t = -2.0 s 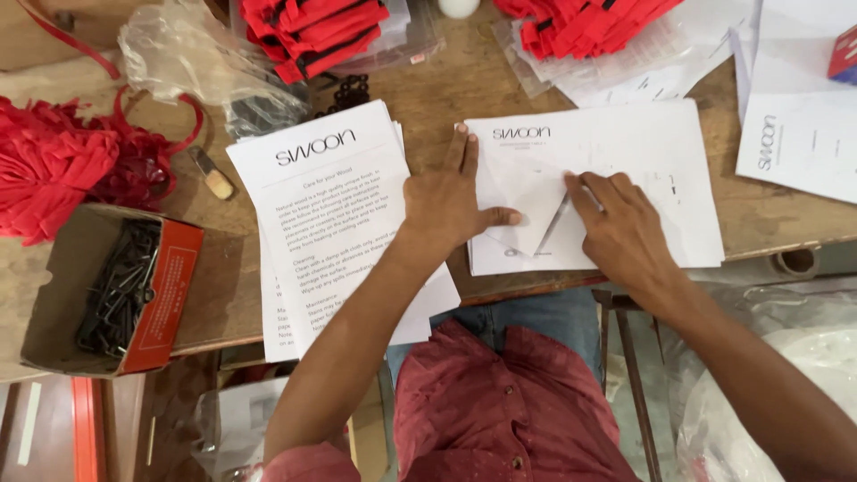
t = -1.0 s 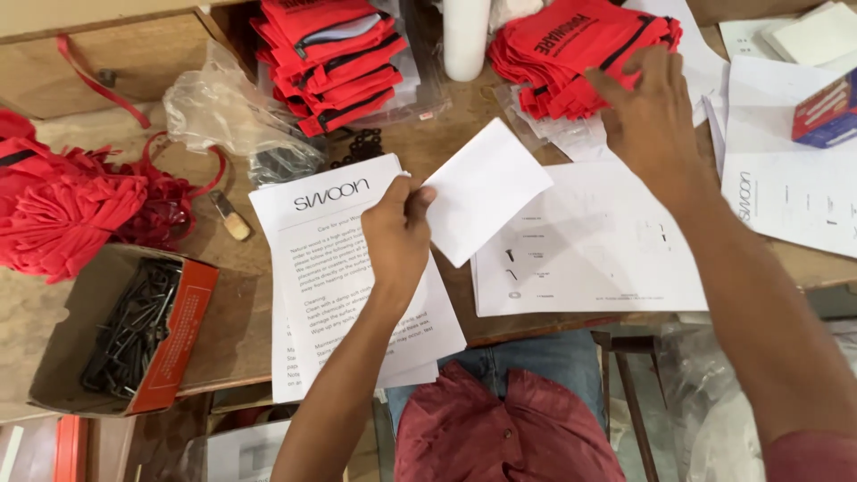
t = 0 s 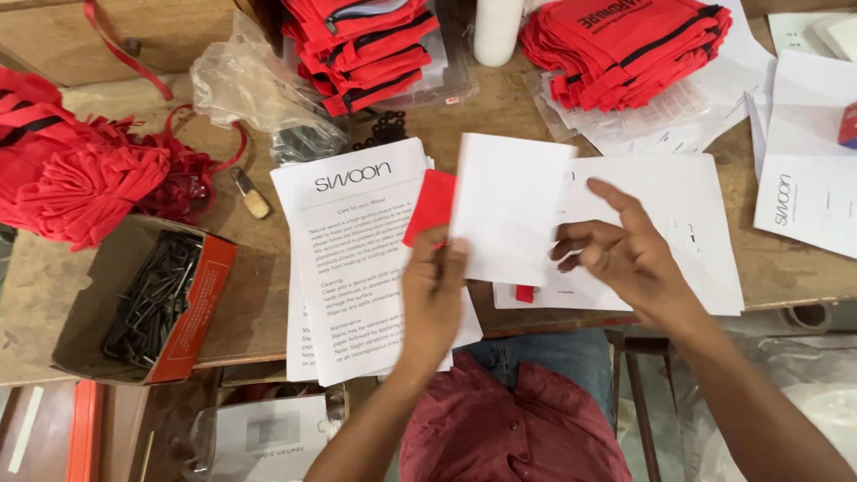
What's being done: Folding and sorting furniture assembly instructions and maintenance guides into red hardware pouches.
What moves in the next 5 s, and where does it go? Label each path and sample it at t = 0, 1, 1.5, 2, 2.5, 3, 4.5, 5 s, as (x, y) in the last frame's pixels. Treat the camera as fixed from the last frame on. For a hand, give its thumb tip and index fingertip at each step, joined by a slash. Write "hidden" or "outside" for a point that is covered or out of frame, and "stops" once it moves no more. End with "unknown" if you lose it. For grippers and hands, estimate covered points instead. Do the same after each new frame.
folded white instruction sheets: (512, 208) (592, 199) (595, 175) (595, 175) (692, 181) (615, 281) (603, 271) (608, 289)
red hardware zip pouch: (434, 214) (457, 227) (471, 226) (515, 206) (508, 201) (508, 201) (544, 185) (539, 191)
left hand: (458, 241)/(462, 229) (529, 204)/(524, 203) (535, 217)/(531, 207) (516, 283)/(521, 266) (538, 246)/(521, 238) (541, 250)/(534, 251) (528, 268)/(533, 241) (566, 259)/(583, 235)
right hand: (578, 253)/(566, 214) (589, 220)/(577, 205) (565, 214)/(556, 215) (584, 188)/(581, 190) (658, 208)/(691, 170) (611, 293)/(614, 251) (598, 264)/(625, 228) (598, 264)/(631, 223)

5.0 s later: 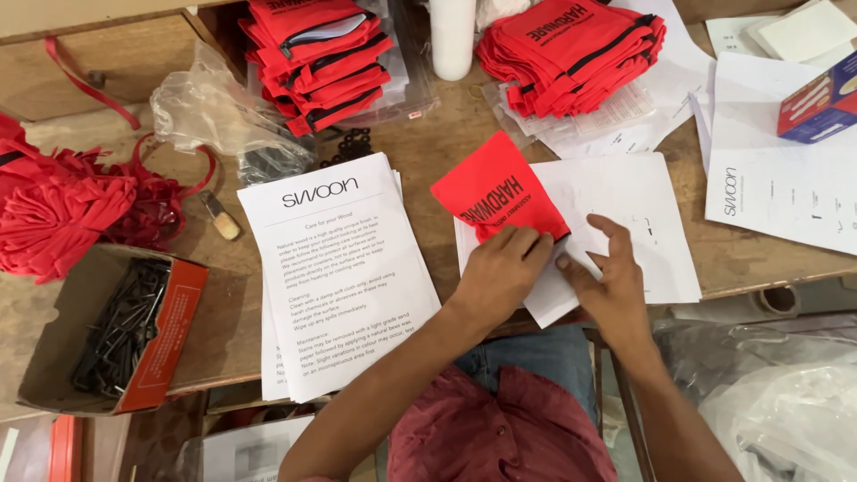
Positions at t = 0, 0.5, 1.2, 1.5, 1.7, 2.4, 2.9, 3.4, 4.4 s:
folded white instruction sheets: (554, 281) (550, 265) (567, 244) (565, 236) hidden hidden hidden hidden hidden
red hardware zip pouch: (498, 195) (506, 189) (518, 197) (515, 200) (503, 198) (415, 209) (325, 30) (336, 40) (412, 87)
left hand: (531, 259)/(544, 235) (511, 247)/(524, 222) (533, 254)/(543, 230) (532, 254)/(541, 231) (534, 256)/(543, 236) (454, 239)/(419, 188) (423, 260)/(410, 233) (437, 265)/(432, 247) (441, 267)/(440, 250)
right hand: (562, 261)/(588, 220) (565, 291)/(564, 292) (546, 269)/(562, 250) (545, 258)/(549, 249) (549, 244)/(578, 232) (507, 219)/(503, 193) (396, 30)/(395, 13) (397, 26)/(389, 1) (462, 97)/(468, 66)

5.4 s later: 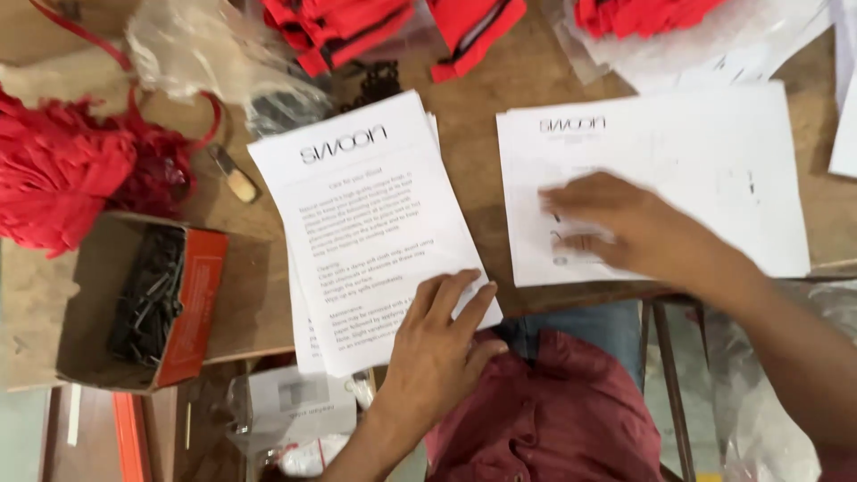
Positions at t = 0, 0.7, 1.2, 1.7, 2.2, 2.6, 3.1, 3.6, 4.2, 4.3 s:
wood care guide sheet: (370, 225) (370, 225) (370, 225) (384, 230) (384, 236) (385, 236) (383, 236) (385, 237) (511, 197) (582, 234)
assembly diagram sheet: (652, 185) (652, 185) (652, 185) (663, 209) (663, 211) (664, 207) (665, 203) (660, 206) (731, 197) (702, 202)
left hand: (500, 345)/(491, 284) (497, 343)/(502, 299) (488, 324)/(491, 297) (473, 308)/(468, 304) (472, 309)/(467, 304) (474, 306)/(469, 302) (471, 307)/(466, 303) (470, 306)/(465, 301) (531, 336)/(550, 319) (548, 349)/(559, 335)
right hand: (560, 236)/(546, 196) (550, 298)/(535, 253) (535, 297)/(522, 269) (563, 258)/(562, 256) (568, 160)/(574, 110) (569, 154)/(576, 121) (573, 132)/(571, 113) (589, 130)/(575, 126) (776, 80)/(779, 84) (765, 87)/(755, 90)

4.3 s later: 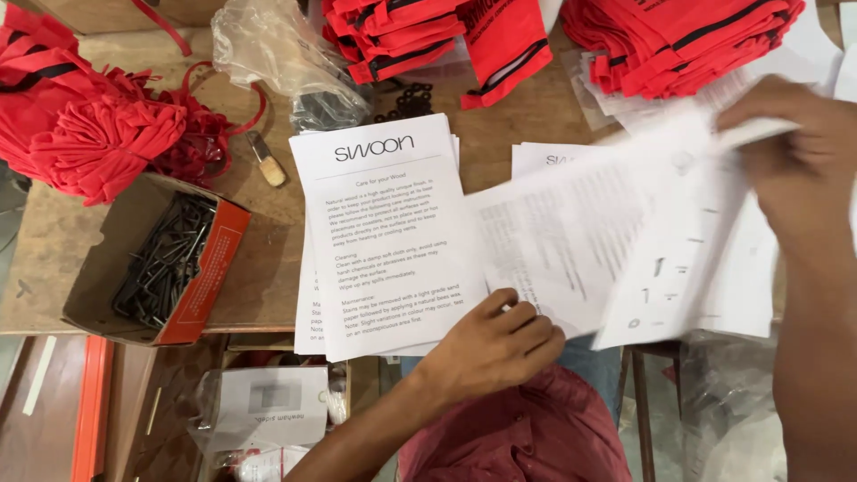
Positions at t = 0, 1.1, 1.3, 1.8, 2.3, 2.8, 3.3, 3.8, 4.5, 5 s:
wood care guide sheet: (576, 241) (503, 179) (481, 304) (761, 142) (714, 118) hidden hidden hidden hidden hidden
assembly diagram sheet: (683, 228) (613, 260) (608, 261) (604, 220) (579, 208) (626, 147) (598, 141) (571, 173) (567, 194) (580, 202)
left hand: (538, 344)/(550, 332) (482, 291)/(501, 280) (455, 294)/(485, 272) (493, 250)/(436, 181) (495, 239)/(447, 175) (480, 179)/(457, 156) (468, 181)/(439, 164) (431, 163)/(417, 132) (432, 183)/(435, 166) (438, 183)/(438, 170)
right hand: (737, 127)/(729, 128) (740, 269)/(760, 251) (761, 304)/(746, 278) (710, 263)/(724, 216) (675, 205)/(672, 180) (694, 168)/(731, 136) (672, 195)/(693, 191) (681, 178)/(680, 154) (674, 191)/(666, 166) (694, 196)/(704, 167)

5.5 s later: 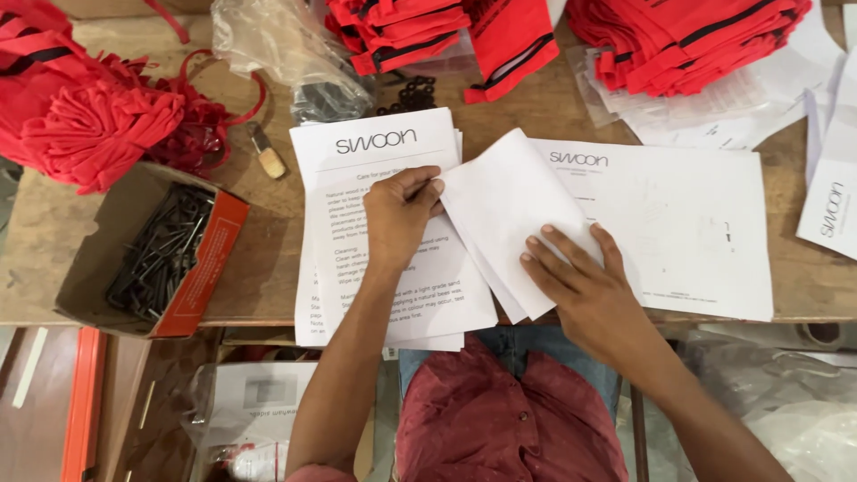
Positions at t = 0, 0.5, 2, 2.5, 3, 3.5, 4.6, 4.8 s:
assembly diagram sheet: (516, 221) (512, 220) (523, 241) (518, 233) (525, 228) (573, 168) (520, 201) (517, 202)
left hand: (440, 183)/(438, 169) (440, 185)/(437, 165) (441, 186)/(439, 175) (442, 186)/(441, 173) (441, 184)/(440, 175) (537, 240)/(548, 198) (541, 306)/(527, 270) (541, 305)/(527, 271)
right hand: (569, 288)/(532, 253) (541, 297)/(508, 263) (499, 201)/(509, 150) (545, 231)/(554, 189) (593, 245)/(596, 218) (594, 208)/(593, 205) (570, 258)/(529, 226) (569, 264)/(527, 231)

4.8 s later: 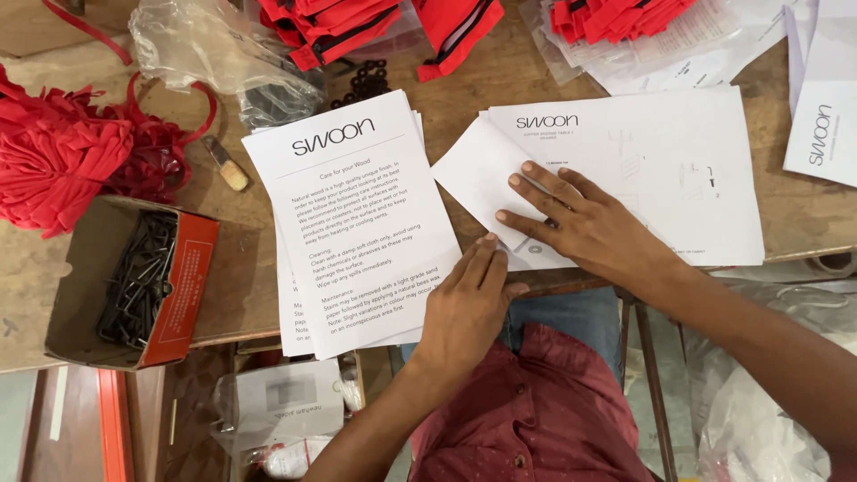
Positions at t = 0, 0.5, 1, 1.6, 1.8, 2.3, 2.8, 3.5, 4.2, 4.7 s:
assembly diagram sheet: (485, 181) (485, 181) (506, 172) (490, 166) (516, 189) (513, 194) (517, 154) (511, 161) (506, 161) (442, 96)
red hardware zip pouch: outside outside outside outside outside outside outside outside outside (515, 89)
left hand: (522, 285)/(503, 252) (525, 283)/(507, 248) (545, 242)/(537, 220) (542, 209)/(548, 165) (517, 165)/(502, 125) (497, 158)/(487, 103) (450, 151)/(455, 140) (461, 157)/(450, 149) (460, 157)/(447, 151) (391, 131)/(393, 127)
right hand: (547, 237)/(499, 209) (547, 236)/(497, 209) (583, 200)/(579, 141) (602, 231)/(570, 190) (596, 231)/(571, 188) (539, 194)/(558, 173) (670, 9)/outside outside outside (605, 160)/(574, 138)

